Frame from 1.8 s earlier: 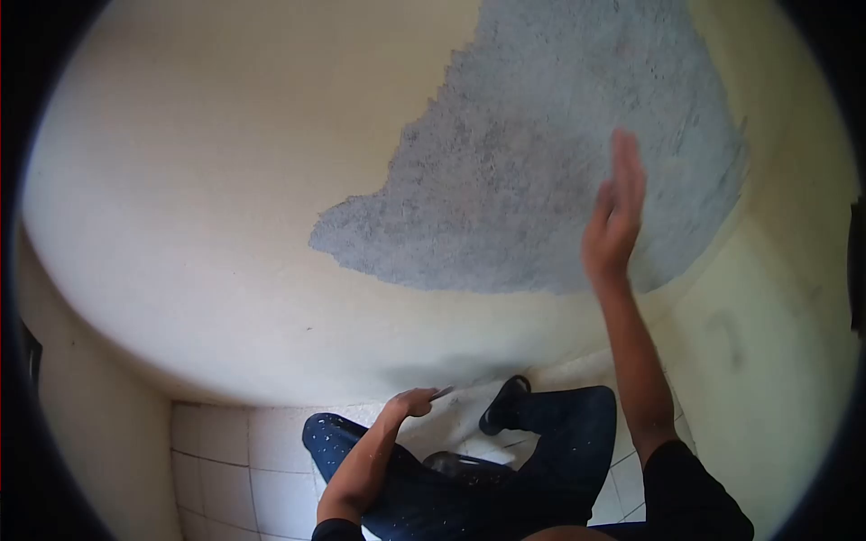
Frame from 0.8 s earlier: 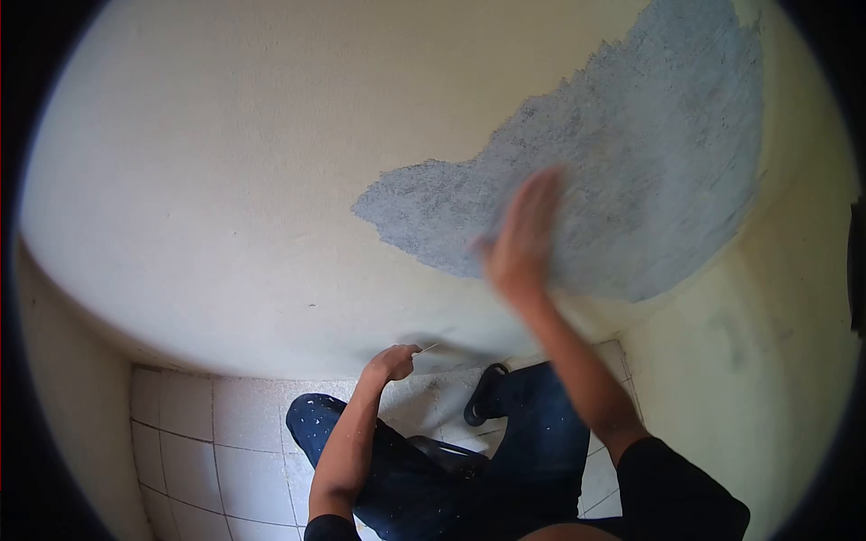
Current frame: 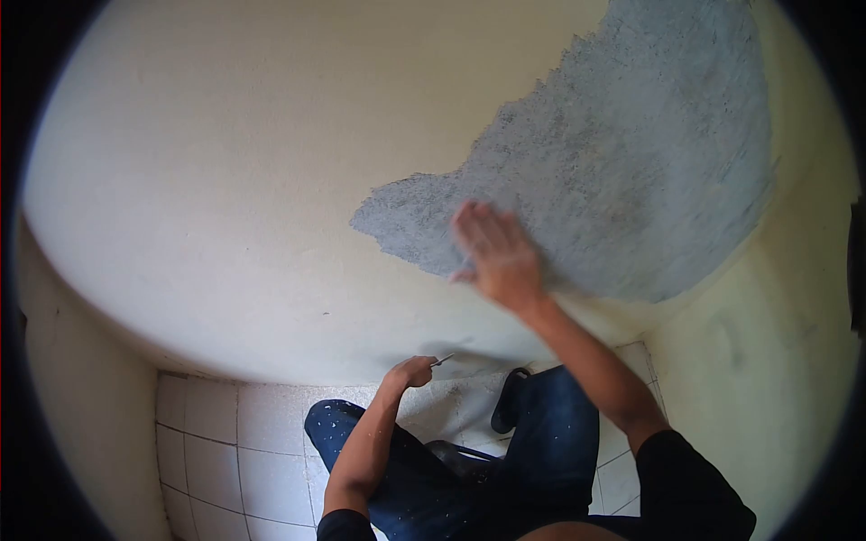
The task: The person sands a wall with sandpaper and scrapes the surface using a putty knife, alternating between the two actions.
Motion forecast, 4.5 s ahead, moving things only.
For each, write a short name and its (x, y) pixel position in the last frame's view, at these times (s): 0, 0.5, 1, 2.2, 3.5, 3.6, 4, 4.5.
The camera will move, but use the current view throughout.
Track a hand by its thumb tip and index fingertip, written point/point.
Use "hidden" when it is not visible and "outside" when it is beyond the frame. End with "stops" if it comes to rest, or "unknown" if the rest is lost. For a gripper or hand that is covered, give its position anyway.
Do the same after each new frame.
reddish-brown sandpaper with printed back: (494, 237) hidden hidden (597, 63) (703, 16) (669, 66) (679, 9) (719, 40)
left hand: (427, 371)/(435, 364) (421, 375)/(426, 373) (410, 374)/(420, 369) (408, 371)/(417, 368) (417, 380)/(428, 375) (421, 379)/(431, 375) (419, 381)/(430, 379) (419, 376)/(429, 368)
right hand: (448, 278)/(455, 215) (465, 257)/(490, 187) (575, 93)/(615, 45) (546, 84)/(630, 52) (673, 2)/outside (613, 87)/(676, 37) (644, 23)/outside unknown

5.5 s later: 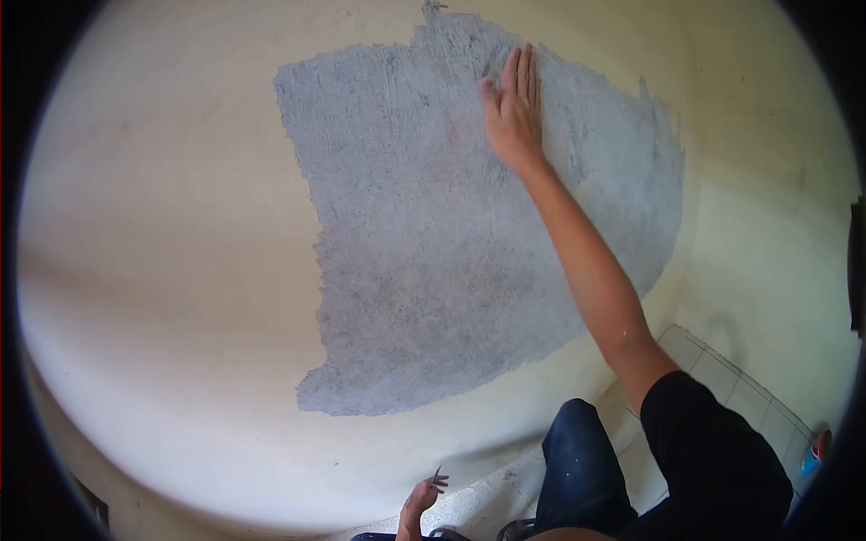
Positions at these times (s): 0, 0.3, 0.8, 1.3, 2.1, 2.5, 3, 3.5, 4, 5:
metal putty knife: (436, 476) (426, 458) (168, 312) (294, 169) (298, 170) (300, 166) (300, 164) (300, 163) (293, 154) (292, 166)
reddish-brown sandpaper with printed back: (506, 78) (455, 270) (466, 118) (471, 99) (479, 60) (453, 300) (447, 295) (441, 291) (478, 339) (512, 264)
left hand: (434, 487)/(447, 477) (426, 462)/(444, 437) (157, 275)/(178, 241) (280, 120)/(316, 83) (282, 134)/(316, 101) (276, 137)/(315, 103) (278, 135)/(316, 105) (274, 140)/(317, 110) (278, 134)/(312, 110) (298, 134)/(306, 108)
right hand: (481, 81)/(521, 47) (434, 300)/(447, 237) (430, 141)/(471, 85) (443, 130)/(469, 68) (452, 85)/(485, 32) (425, 337)/(439, 274) (444, 104)/(484, 55) (409, 322)/(442, 261) (446, 360)/(483, 317) (490, 287)/(519, 238)

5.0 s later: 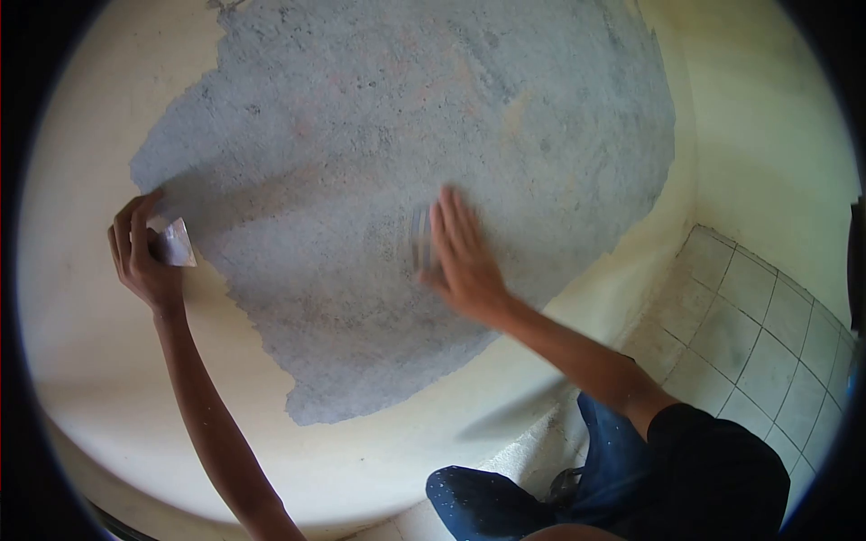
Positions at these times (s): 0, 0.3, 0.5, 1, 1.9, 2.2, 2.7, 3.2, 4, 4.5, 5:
metal putty knife: (169, 245) (173, 242) (175, 240) (176, 245) (185, 250) (185, 254) (190, 245) (190, 242) (195, 248) (196, 246) (198, 240)
reddish-brown sandpaper with printed back: (437, 235) (479, 6) (432, 119) outside (521, 71) (478, 203) (499, 55) (324, 55) (303, 273) (294, 194) (325, 96)
left hand: (162, 214)/(154, 191) (155, 225)/(155, 194) (151, 230)/(153, 196) (155, 233)/(159, 200) (169, 229)/(169, 203) (170, 232)/(167, 206) (163, 234)/(169, 209) (164, 233)/(160, 200) (161, 237)/(162, 210) stops
right hand: (416, 272)/(438, 201) (449, 12)/outside (394, 154)/(437, 82) (387, 14)/outside (494, 89)/(535, 53) (459, 239)/(487, 173) (470, 51)/(512, 25) (289, 96)/(325, 15) (303, 316)/(266, 239) (292, 227)/(276, 142) (306, 139)/(314, 63)

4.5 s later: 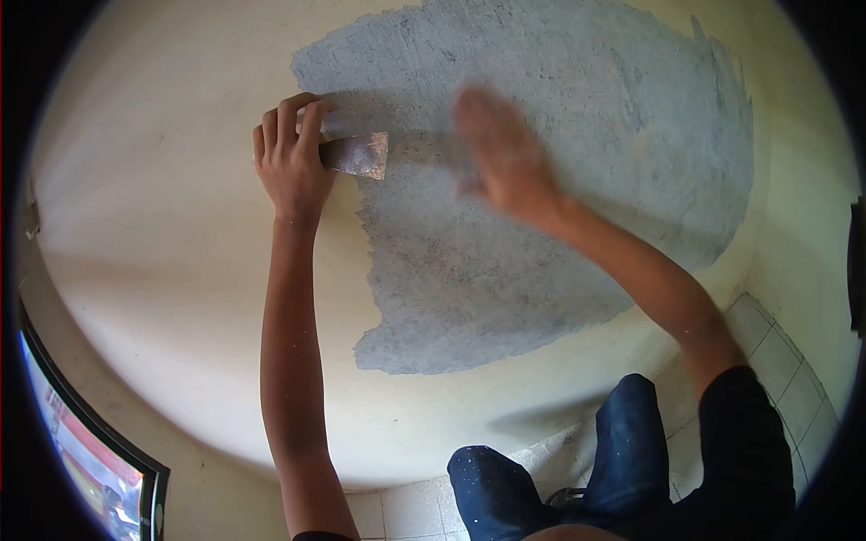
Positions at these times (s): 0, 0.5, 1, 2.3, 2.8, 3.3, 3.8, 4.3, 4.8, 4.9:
metal putty knife: (349, 154) (352, 151) (332, 135) hidden hidden hidden (246, 168) (252, 177) stops
reddish-brown sandpaper with printed back: (474, 142) (520, 73) hidden hidden hidden (535, 303) (620, 94) (533, 91) (488, 203) (477, 130)
left hand: (309, 136)/(327, 107) (309, 135)/(326, 108) (282, 124)/(272, 86) unknown
right hand: (459, 170)/(472, 92) (492, 101)/(515, 42) (412, 83)/(434, 15) unknown

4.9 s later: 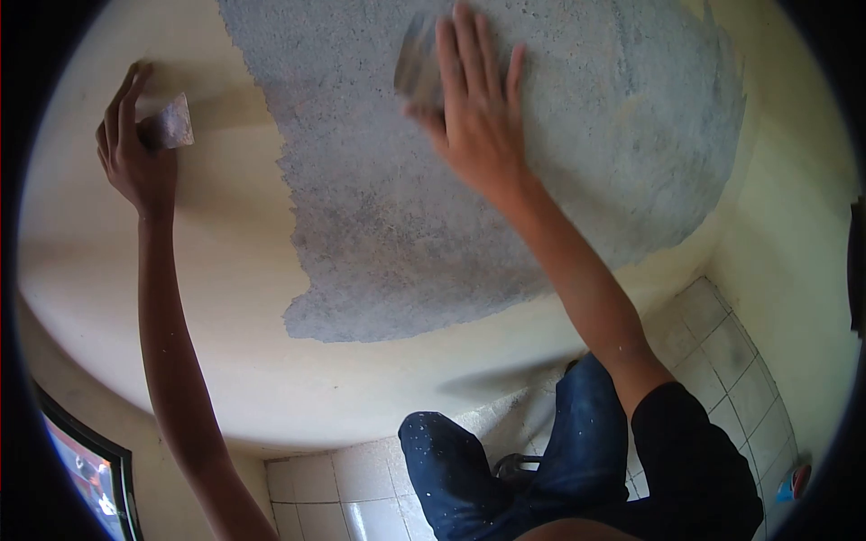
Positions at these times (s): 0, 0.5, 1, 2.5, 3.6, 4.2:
metal putty knife: (164, 127) (166, 132) (192, 148) (211, 148) (190, 162) (184, 159)
reddish-brown sandpaper with printed back: (433, 61) (447, 133) (461, 132) (450, 230) (643, 109) (679, 127)
left hand: (153, 103)/(150, 67) (154, 110)/(149, 74) (160, 132)/(160, 84) (167, 144)/(154, 107) (169, 143)/(177, 91) (181, 130)/(180, 89)
right hand: (403, 111)/(445, 29) (415, 168)/(453, 90) (430, 168)/(455, 100) (436, 237)/(423, 194) (609, 118)/(636, 97) (650, 126)/(670, 121)

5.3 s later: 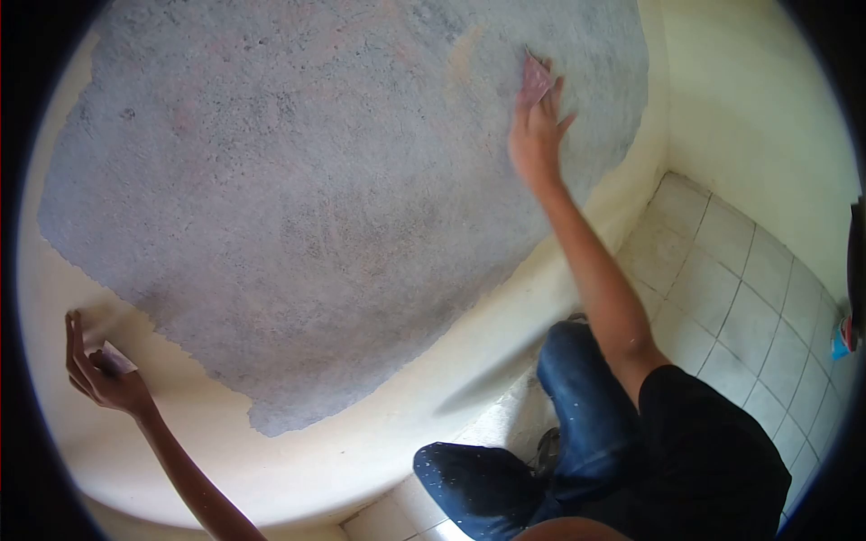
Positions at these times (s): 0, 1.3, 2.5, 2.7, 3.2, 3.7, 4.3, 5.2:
metal putty knife: (112, 361) (116, 346) (446, 409) (402, 430) (332, 435) (322, 456) (333, 461) (275, 439)
reddish-brown sandpaper with printed back: (537, 81) (459, 371) (484, 436) (484, 436) (484, 436) (484, 436) hidden hidden
left hand: (92, 337)/(74, 313) (98, 328)/(78, 315) (442, 400)/(485, 377) (399, 434)/(438, 400) (422, 418)/(422, 394) (445, 407)/(442, 394) (366, 451)/(367, 427) (345, 480)/(306, 459)
right hand: (511, 109)/(529, 75) (455, 381)/(448, 382) (460, 439)/(459, 432) (425, 450)/(423, 440) (336, 447)/(332, 424) (327, 465)/(317, 445) (339, 460)/(329, 460) (276, 441)/(282, 443)

